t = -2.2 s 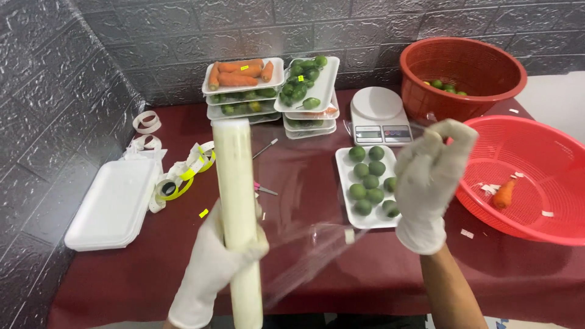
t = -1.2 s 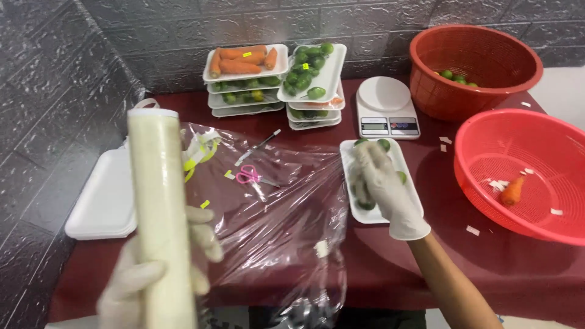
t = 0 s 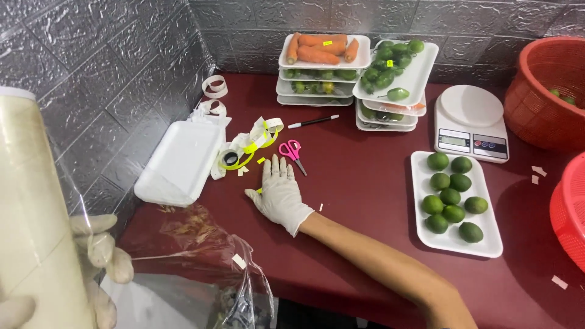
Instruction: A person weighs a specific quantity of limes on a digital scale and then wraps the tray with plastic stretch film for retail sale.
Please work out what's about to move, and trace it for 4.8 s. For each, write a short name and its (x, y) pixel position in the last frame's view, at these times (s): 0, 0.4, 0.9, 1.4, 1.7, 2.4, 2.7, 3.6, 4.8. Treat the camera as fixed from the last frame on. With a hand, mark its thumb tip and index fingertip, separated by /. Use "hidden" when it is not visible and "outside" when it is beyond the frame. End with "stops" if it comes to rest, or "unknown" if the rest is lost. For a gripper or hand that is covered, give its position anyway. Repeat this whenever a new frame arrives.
roll of plastic stretch film: hidden hidden (142, 209) (278, 190) (319, 177) (400, 175) (390, 166) (378, 170) (335, 181)
white foam tray of unwrapped limes: (454, 203) (454, 203) (458, 200) (478, 210) (501, 217) (518, 220) stops
small yellow price sticker: (260, 190) hidden hidden hidden hidden (423, 219) (435, 204) (502, 191) (414, 211)
right hand: (245, 193)/(265, 163) (233, 184)/(244, 158) (394, 195)/(376, 168) (422, 201)/(409, 176) (444, 204)/(430, 178) (433, 164)/(386, 183) (437, 160)/(422, 170) (521, 151)/(505, 157) (431, 164)/(407, 175)

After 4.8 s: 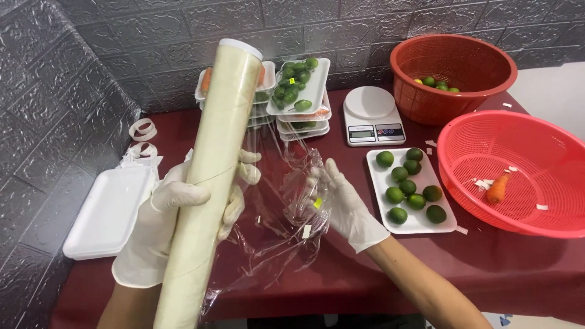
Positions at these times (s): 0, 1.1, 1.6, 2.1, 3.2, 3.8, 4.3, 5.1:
roll of plastic stretch film: (207, 192) (220, 197) (252, 209) (256, 208) (253, 213) stops
left hand: (205, 195)/(255, 157) (235, 220)/(252, 154) (263, 191)/(260, 186) (267, 197)/(250, 192) (339, 152)/(338, 143) (336, 144)/(334, 146) (339, 151)/(338, 144) (336, 151)/(335, 149)
right hand: (331, 160)/(315, 173) (391, 125)/(386, 131) (352, 147)/(355, 142) (338, 152)/(342, 147) (343, 225)/(348, 205) (377, 235)/(369, 234) (370, 249)/(367, 238) (379, 251)/(372, 237)

